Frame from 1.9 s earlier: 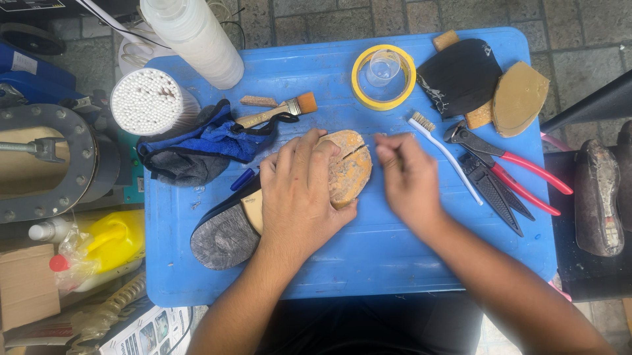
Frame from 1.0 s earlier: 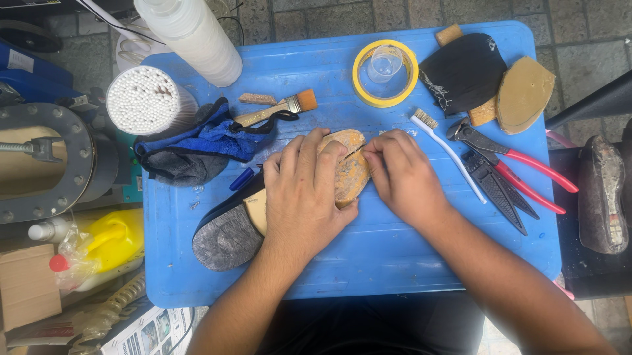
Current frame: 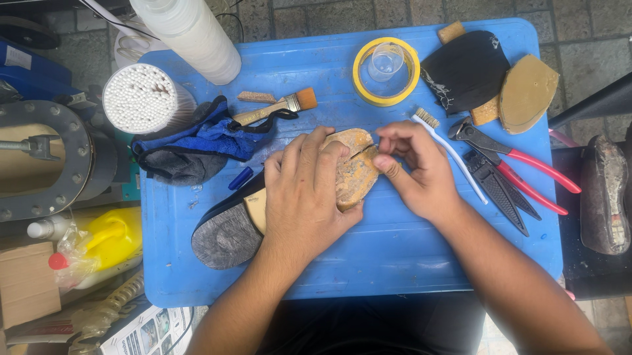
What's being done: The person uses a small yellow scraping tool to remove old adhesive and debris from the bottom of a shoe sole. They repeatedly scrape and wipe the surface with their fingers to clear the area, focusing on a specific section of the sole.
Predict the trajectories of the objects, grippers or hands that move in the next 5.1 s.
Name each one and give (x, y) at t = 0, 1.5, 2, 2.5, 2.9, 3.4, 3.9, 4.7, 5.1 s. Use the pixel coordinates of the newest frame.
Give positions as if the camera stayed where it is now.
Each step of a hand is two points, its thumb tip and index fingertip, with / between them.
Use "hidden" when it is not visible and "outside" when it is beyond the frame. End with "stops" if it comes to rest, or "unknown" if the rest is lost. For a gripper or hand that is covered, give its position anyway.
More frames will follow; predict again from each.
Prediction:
black shoe with worn tan sole: (284, 198) (283, 191) (283, 193) (280, 188) (279, 190) (288, 191) (288, 190) stops
left hand: (357, 200)/(343, 145) (355, 196)/(343, 136) (356, 203)/(349, 140) (353, 194)/(337, 133) (357, 206)/(348, 139) (364, 157)/(375, 143) (371, 167)/(371, 158) (380, 163)/(369, 135) (379, 170)/(370, 150)
right hand: (377, 158)/(381, 142) (382, 157)/(382, 138) (381, 155)/(377, 148) (391, 157)/(395, 148) (365, 185)/(356, 127) (368, 189)/(359, 142) (369, 190)/(364, 128) (364, 193)/(362, 130) (369, 197)/(360, 143)

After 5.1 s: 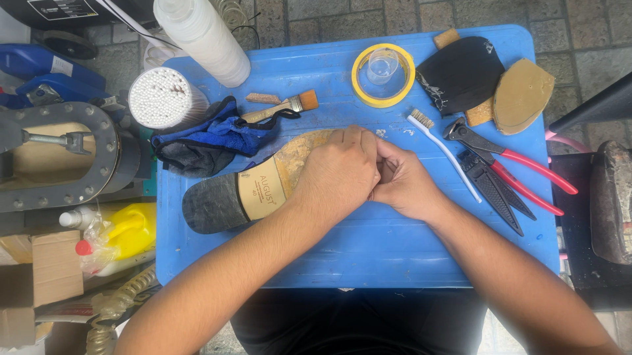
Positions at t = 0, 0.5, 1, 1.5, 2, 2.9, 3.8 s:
left hand: (367, 169)/(359, 150) (362, 162)/(371, 155) (370, 163)/(364, 136) (370, 174)/(368, 149) (361, 132)/(363, 141) (365, 175)/(373, 159) (309, 160)/(292, 136)
right hand: (360, 196)/(353, 144) (355, 196)/(348, 149) (356, 192)/(352, 126) (355, 197)/(350, 135) (355, 195)/(351, 136) (359, 193)/(352, 124) (360, 182)/(355, 125)

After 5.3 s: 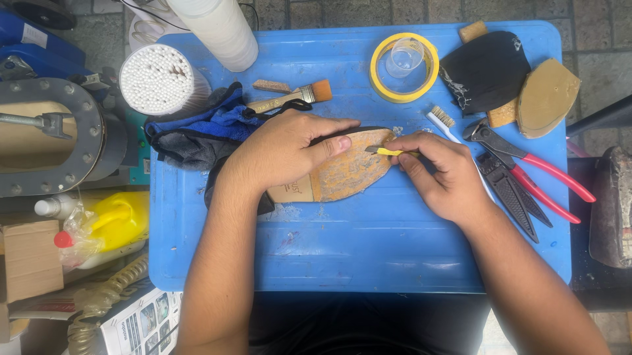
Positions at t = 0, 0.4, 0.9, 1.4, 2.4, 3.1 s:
small yellow scraping tool: (392, 152) (390, 152) (381, 158) (375, 159) hidden hidden
left hand: (349, 143)/(359, 127) (352, 144)/(360, 125) (352, 143)/(360, 125) (357, 150)/(360, 126) (357, 144)/(359, 123) (362, 161)/(360, 147)
right hand: (402, 157)/(391, 146) (399, 158)/(387, 146) (380, 163)/(380, 151) (379, 159)/(375, 153) (386, 157)/(373, 148) (403, 153)/(402, 148)

